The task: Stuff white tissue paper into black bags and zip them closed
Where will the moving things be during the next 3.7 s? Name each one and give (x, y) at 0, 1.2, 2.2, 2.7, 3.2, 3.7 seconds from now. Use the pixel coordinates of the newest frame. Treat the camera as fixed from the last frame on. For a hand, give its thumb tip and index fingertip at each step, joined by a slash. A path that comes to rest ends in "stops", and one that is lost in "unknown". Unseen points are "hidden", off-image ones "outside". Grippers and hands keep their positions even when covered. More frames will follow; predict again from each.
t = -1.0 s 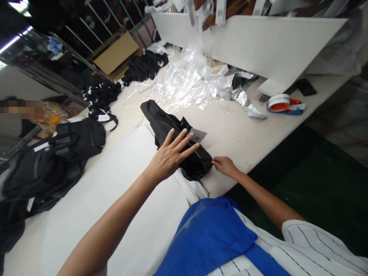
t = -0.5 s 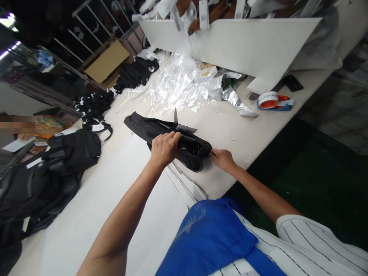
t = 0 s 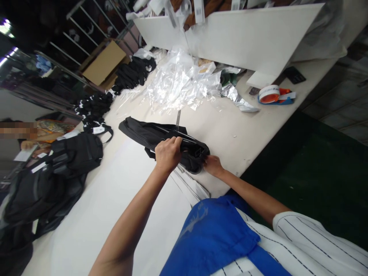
left hand: (182, 145)/(179, 144) (192, 154)/(187, 159) (185, 153)/(180, 156) (184, 148)/(179, 151) (186, 145)/(180, 149) (185, 136)/(180, 141)

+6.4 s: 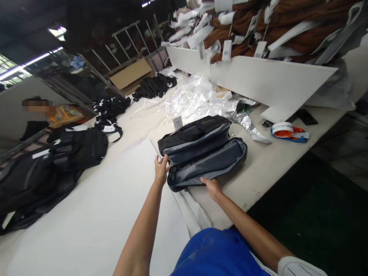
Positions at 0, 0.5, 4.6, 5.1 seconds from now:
black zippered bag with gray lining: (202, 153) (212, 165) (138, 227) (138, 227)
left hand: (168, 157)/(161, 156) (215, 196)/(214, 180) outside outside
right hand: (202, 178)/(203, 177) (230, 208)/(231, 206) unknown

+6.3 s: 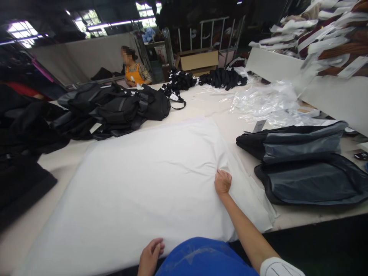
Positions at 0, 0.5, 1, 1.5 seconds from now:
white tissue paper sheet: (151, 188) (157, 182) (163, 181) (169, 180)
left hand: (163, 242)/(162, 241) (159, 239)/(160, 237) (158, 245)/(162, 240) (153, 252)/(156, 247)
right hand: (218, 174)/(216, 173) (219, 174)/(228, 170) unknown

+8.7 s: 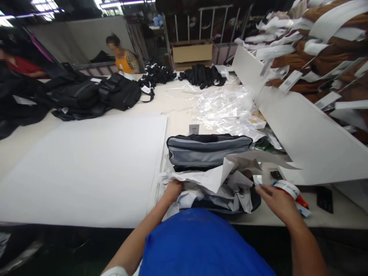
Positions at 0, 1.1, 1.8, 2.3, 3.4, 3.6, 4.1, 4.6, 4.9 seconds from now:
white tissue paper sheet: (216, 186) (210, 188) (211, 184) (207, 183) (214, 184) (213, 185) (207, 184) stops
left hand: (180, 185)/(184, 184) (183, 182)/(186, 174) (185, 176)/(182, 167) (185, 177)/(184, 167) (176, 191)/(179, 188) (173, 197)/(178, 190) (190, 177)/(191, 167) (189, 174)/(187, 165) (186, 196)/(186, 182)
right hand: (253, 186)/(255, 183) (226, 172)/(226, 173) (245, 171)/(254, 163) (238, 174)/(234, 163) (207, 194)/(207, 178) (218, 191)/(215, 181) (221, 174)/(221, 165) (229, 171)/(226, 166) (241, 204)/(239, 183)

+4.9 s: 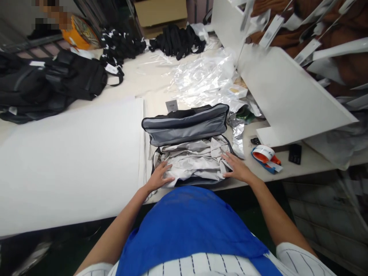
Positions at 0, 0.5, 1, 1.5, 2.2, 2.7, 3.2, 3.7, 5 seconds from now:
black zippered bag with gray lining: (189, 143) (189, 143) (189, 143) (189, 143) (189, 143) (189, 143) (189, 143) (189, 143) (191, 160)
white tissue paper sheet: (193, 161) (198, 162) (197, 161) (197, 163) (200, 161) (201, 161) (193, 161) (190, 162) hidden
left hand: (173, 177)/(171, 165) (173, 177)/(174, 165) (173, 156)/(178, 149) (164, 160)/(168, 154) (168, 161)/(169, 154) (167, 174)/(168, 158) (162, 176)/(168, 163) (164, 173)/(168, 165) unknown
right hand: (225, 174)/(222, 155) (228, 172)/(227, 167) (212, 161)/(211, 160) (191, 154)/(192, 148) (180, 159)/(179, 153) (171, 179)/(169, 173) (193, 163)/(189, 156) (215, 152)/(214, 144) (234, 184)/(228, 180)

